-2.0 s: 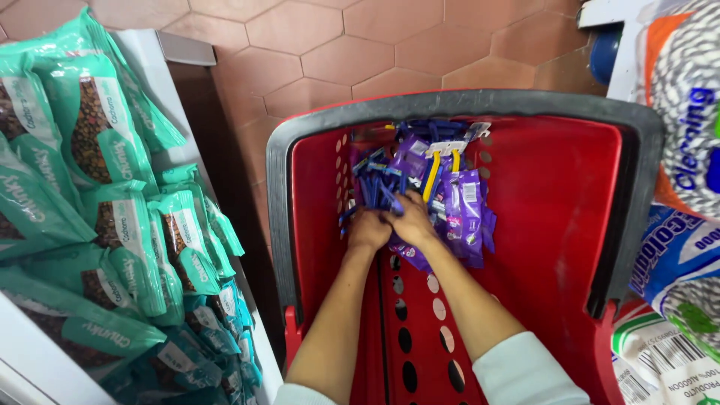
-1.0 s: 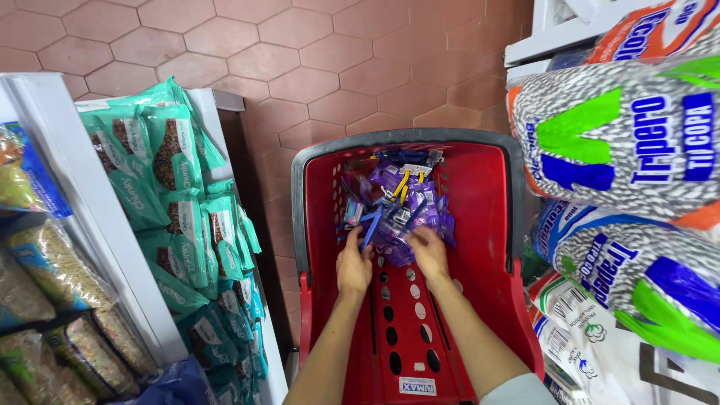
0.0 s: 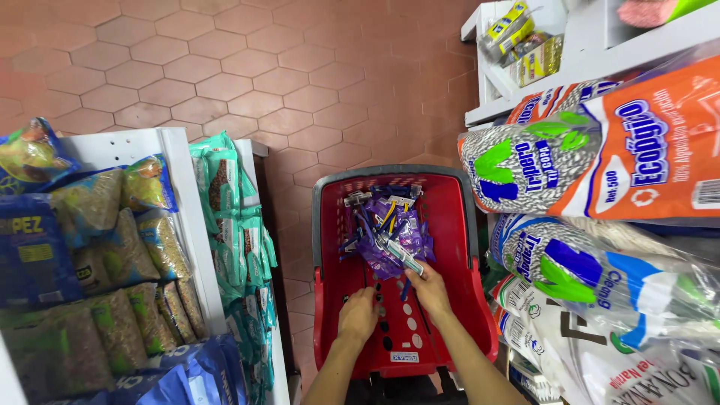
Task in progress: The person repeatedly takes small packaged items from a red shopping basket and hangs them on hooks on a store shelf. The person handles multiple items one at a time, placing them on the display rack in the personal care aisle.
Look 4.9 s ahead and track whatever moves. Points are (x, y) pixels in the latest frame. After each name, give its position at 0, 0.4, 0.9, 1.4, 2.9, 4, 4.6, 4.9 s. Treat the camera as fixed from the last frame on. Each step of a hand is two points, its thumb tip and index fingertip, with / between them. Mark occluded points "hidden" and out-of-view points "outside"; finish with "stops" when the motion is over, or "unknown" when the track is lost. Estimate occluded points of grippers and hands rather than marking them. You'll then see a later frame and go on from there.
blue disposable razor twin pack: (403, 261) (420, 263) (425, 292) (430, 315) outside hidden hidden hidden
left hand: (375, 305)/(375, 296) (368, 312)/(368, 301) (364, 328)/(369, 321) (392, 335)/(394, 315) outside unknown
right hand: (408, 270)/(406, 261) (429, 274)/(427, 263) (445, 302)/(440, 286) (459, 320)/(453, 311) outside unknown

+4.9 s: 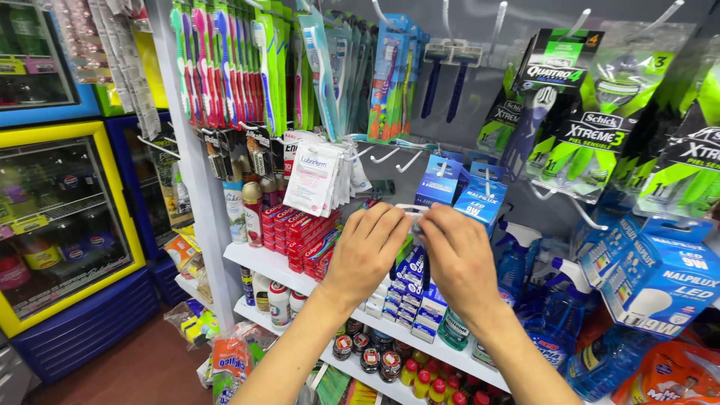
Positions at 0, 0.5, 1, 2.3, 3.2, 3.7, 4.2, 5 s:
blue disposable razor twin pack: (411, 228) (466, 125) (488, 26) (483, 47) (468, 67) (462, 73) (484, 80) (477, 75)
left hand: (401, 227)/(409, 217) (445, 120)/(462, 111) (467, 34)/(480, 21) (468, 65)/(476, 56) (448, 97)/(460, 74) (451, 55)/(447, 49) (458, 58)/(458, 57) (449, 61)/(452, 56)
right hand: (418, 230)/(421, 220) (471, 133)/(478, 120) (489, 40)/(502, 26) (493, 66)/(488, 62) (476, 90)/(479, 62) (474, 95)/(477, 74) (468, 122)/(462, 116) (473, 125)/(462, 115)

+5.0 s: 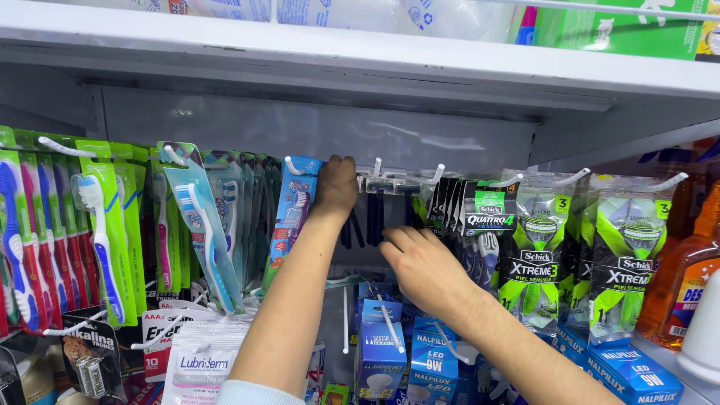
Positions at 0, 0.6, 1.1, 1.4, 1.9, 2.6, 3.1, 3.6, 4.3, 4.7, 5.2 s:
blue disposable razor twin pack: (380, 194) (377, 197) (379, 197) (376, 198) (364, 201) (379, 173) (440, 168) (425, 194) (423, 208) (421, 211) (419, 215)
left hand: (348, 181)/(349, 175) (352, 179)/(350, 176) (351, 184)/(355, 174) (349, 177)/(354, 169) (353, 198)/(362, 175) (377, 180)/(379, 120) (434, 173)/(460, 119) (408, 198)/(419, 154) (384, 190)/(387, 205) (392, 204)/(391, 204) (443, 231)/(436, 235)
right hand: (404, 261)/(387, 251) (385, 240)/(376, 215) (389, 247)/(388, 219) (383, 246)/(380, 224) (384, 292)/(388, 274) (446, 265)/(430, 244) (470, 176)/(466, 122) (451, 203)/(447, 172) (496, 324)/(491, 310) outside outside

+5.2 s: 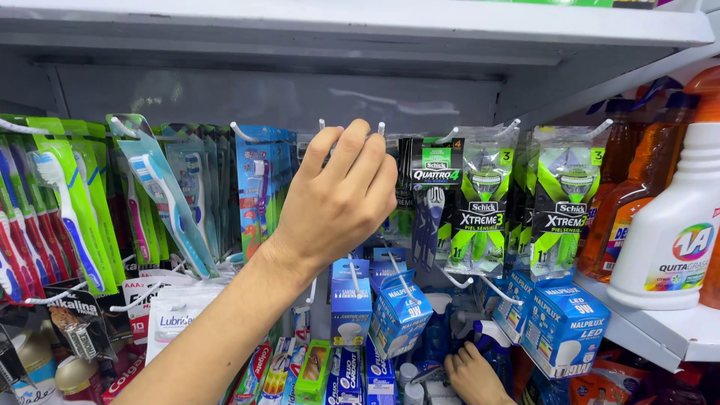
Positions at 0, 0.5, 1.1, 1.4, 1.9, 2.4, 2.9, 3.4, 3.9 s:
Schick Quattro 4 razor pack: hidden hidden hidden (460, 371) (457, 328) (454, 274) (453, 187) (444, 188) (429, 194)
left hand: (380, 166)/(377, 172) (413, 222)/(401, 224) (468, 328)/(455, 327) (462, 350)/(460, 319) (476, 325)/(472, 291) (478, 213)/(481, 209) (440, 123)/(442, 138) (423, 124)/(431, 146) (390, 155)/(385, 171)
right hand: (450, 371)/(451, 360) (451, 375)/(451, 371) (450, 386)/(439, 364) (456, 355)/(454, 324) (477, 316)/(471, 294) (489, 227)/(478, 216) (470, 131)/(464, 127) (458, 138)/(453, 135) (473, 157)/(466, 158)

